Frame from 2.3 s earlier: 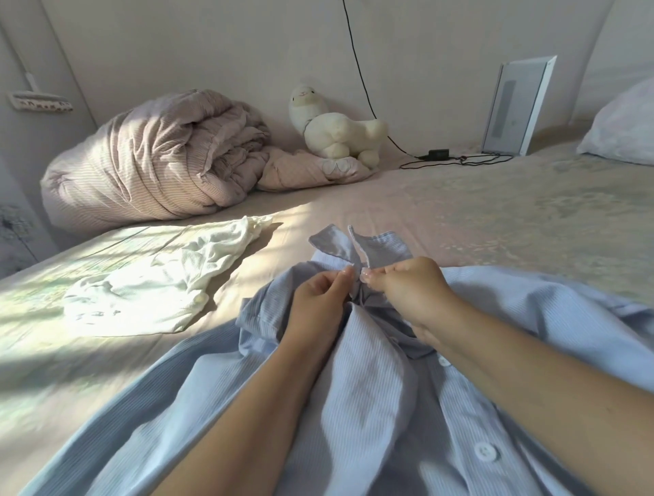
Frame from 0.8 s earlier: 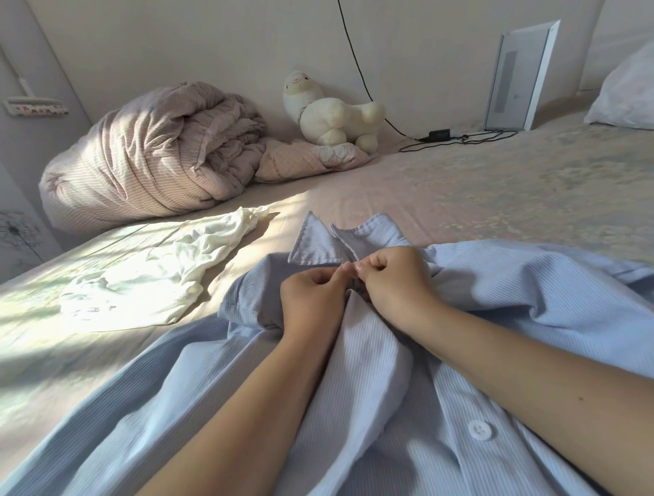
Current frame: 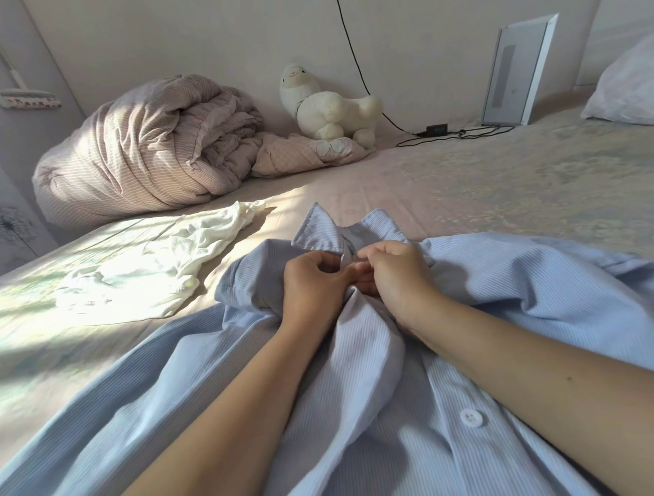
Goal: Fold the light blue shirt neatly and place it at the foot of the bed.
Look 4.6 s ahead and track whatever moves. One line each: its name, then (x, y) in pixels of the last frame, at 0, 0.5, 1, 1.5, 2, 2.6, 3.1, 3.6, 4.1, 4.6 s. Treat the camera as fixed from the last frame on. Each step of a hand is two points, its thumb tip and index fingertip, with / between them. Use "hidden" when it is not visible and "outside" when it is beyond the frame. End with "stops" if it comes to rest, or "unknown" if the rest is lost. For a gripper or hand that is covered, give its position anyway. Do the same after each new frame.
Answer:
left hand: (366, 264)/(350, 273) (351, 267)/(339, 283) (337, 262)/(338, 264) (328, 257)/(333, 254) (340, 255)/(347, 259) (337, 272)/(368, 259) (341, 254)/(341, 264) (342, 253)/(346, 261) (324, 265)/(324, 274) (334, 258)/(314, 245)
right hand: (368, 260)/(355, 257) (381, 263)/(367, 251) (349, 264)/(342, 261) (331, 236)/(334, 260) (343, 237)/(346, 260) (341, 253)/(344, 256) (347, 254)/(349, 248) (358, 255)/(354, 260) (352, 253)/(347, 252) (355, 231)/(348, 233)

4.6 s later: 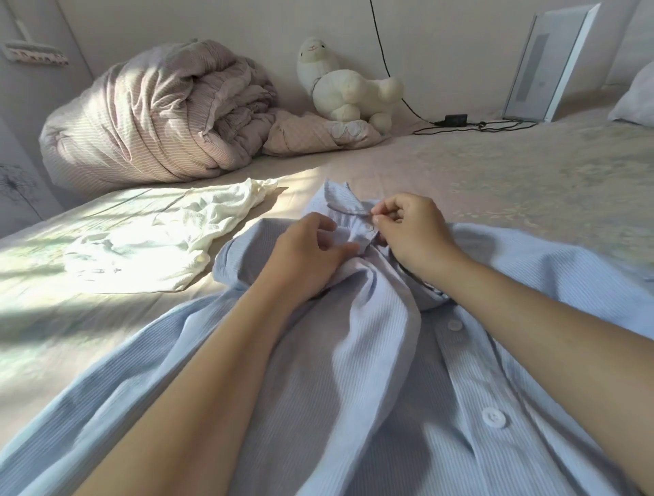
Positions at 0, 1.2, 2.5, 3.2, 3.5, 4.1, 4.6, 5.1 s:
light blue striped shirt: (386, 363) (403, 361) (400, 368) stops
left hand: (353, 242)/(332, 227) (416, 375)/(341, 286) (373, 275)/(386, 280) (381, 272)/(383, 276) (389, 278)/(387, 289) (393, 279)/(388, 290) (403, 262)/(394, 280) (397, 261)/(387, 283)
right hand: (375, 216)/(368, 217) (400, 265)/(408, 285) (382, 263)/(388, 282) (390, 267)/(391, 284) (388, 264)/(388, 288) (392, 267)/(410, 298) (405, 261)/(401, 283) (408, 266)/(402, 280)

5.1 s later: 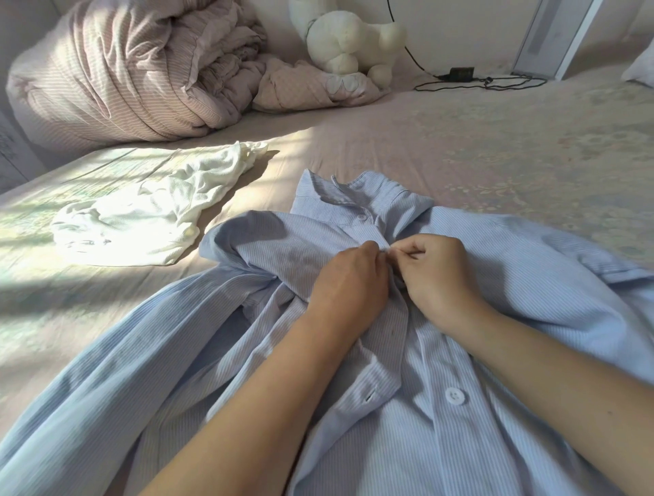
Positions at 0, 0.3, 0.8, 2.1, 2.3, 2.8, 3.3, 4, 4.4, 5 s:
light blue striped shirt: (383, 346) (386, 344) (382, 344) (384, 343) (383, 344) (384, 409) (379, 449) (385, 429) stops
left hand: (381, 245)/(371, 266) (374, 241)/(362, 267) (361, 238)/(362, 259) (371, 241)/(371, 263) (372, 242)/(370, 262) (415, 354)/(366, 295) outside/(304, 478) (340, 305)/(321, 335) (356, 337)/(353, 363) (348, 340)/(348, 369)
right hand: (393, 248)/(386, 262) (384, 244)/(380, 248) (366, 244)/(370, 257) (376, 239)/(374, 253) (376, 241)/(378, 257) (420, 302)/(423, 300) (437, 394)/(453, 411) (382, 322)/(412, 338) (378, 347)/(373, 356) (361, 324)/(379, 345)

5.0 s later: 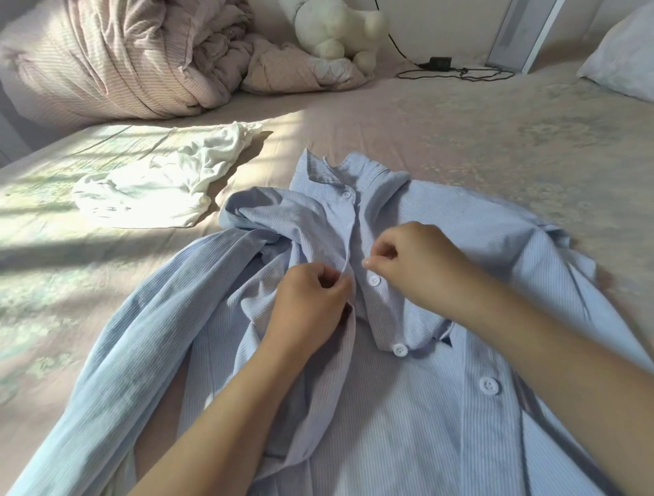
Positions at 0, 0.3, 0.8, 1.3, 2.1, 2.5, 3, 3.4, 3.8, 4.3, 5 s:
left hand: (346, 273)/(346, 293) (339, 270)/(337, 294) (349, 275)/(355, 291) (366, 272)/(359, 279) (375, 280)/(369, 289) (370, 281)/(366, 288) (368, 282)/(364, 293) (379, 276)/(374, 283) (371, 263)/(365, 276) (361, 264)/(359, 271) (364, 268)/(357, 293)
right hand: (356, 259)/(369, 275) (364, 278)/(370, 292) (355, 272)/(363, 288) (363, 269)/(374, 297) (374, 273)/(371, 272) (370, 271)/(369, 274) (378, 282)/(372, 281) (375, 274)/(388, 264) (376, 257)/(381, 253) (377, 276)/(379, 263) (379, 272)/(387, 264)

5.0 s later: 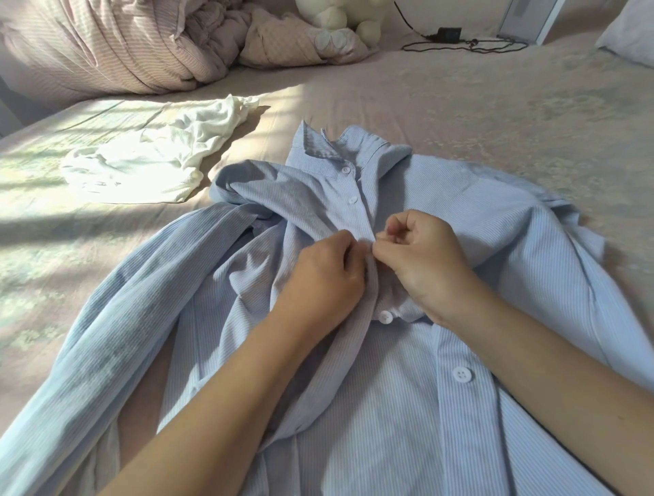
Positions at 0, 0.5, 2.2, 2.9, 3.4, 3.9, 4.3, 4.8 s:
light blue striped shirt: (366, 311) (367, 311) hidden hidden hidden hidden (392, 418) (385, 395)
right hand: (375, 248)/(382, 238) (374, 245)/(398, 233) unknown

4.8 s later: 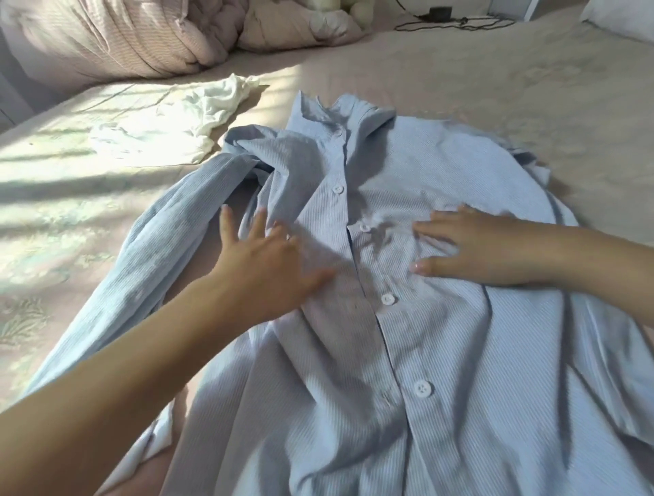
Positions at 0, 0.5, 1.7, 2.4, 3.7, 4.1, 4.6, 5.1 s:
light blue striped shirt: (368, 291) (365, 284) (370, 285) (373, 285) (378, 287) (374, 287) (374, 324) (369, 326)
left hand: (336, 252)/(302, 236) (334, 232)/(329, 248) (351, 233)/(354, 236) (367, 239)/(362, 247) (356, 222)/(352, 250) (436, 326)/(387, 302) (361, 318)/(360, 336) (353, 320)/(372, 322)
right hand: (402, 251)/(399, 225) (357, 231)/(365, 241) (358, 229)/(372, 248) (366, 230)/(379, 255) (363, 218)/(375, 244) (367, 221)/(378, 245) (388, 302)/(386, 306) (380, 303)/(402, 348)

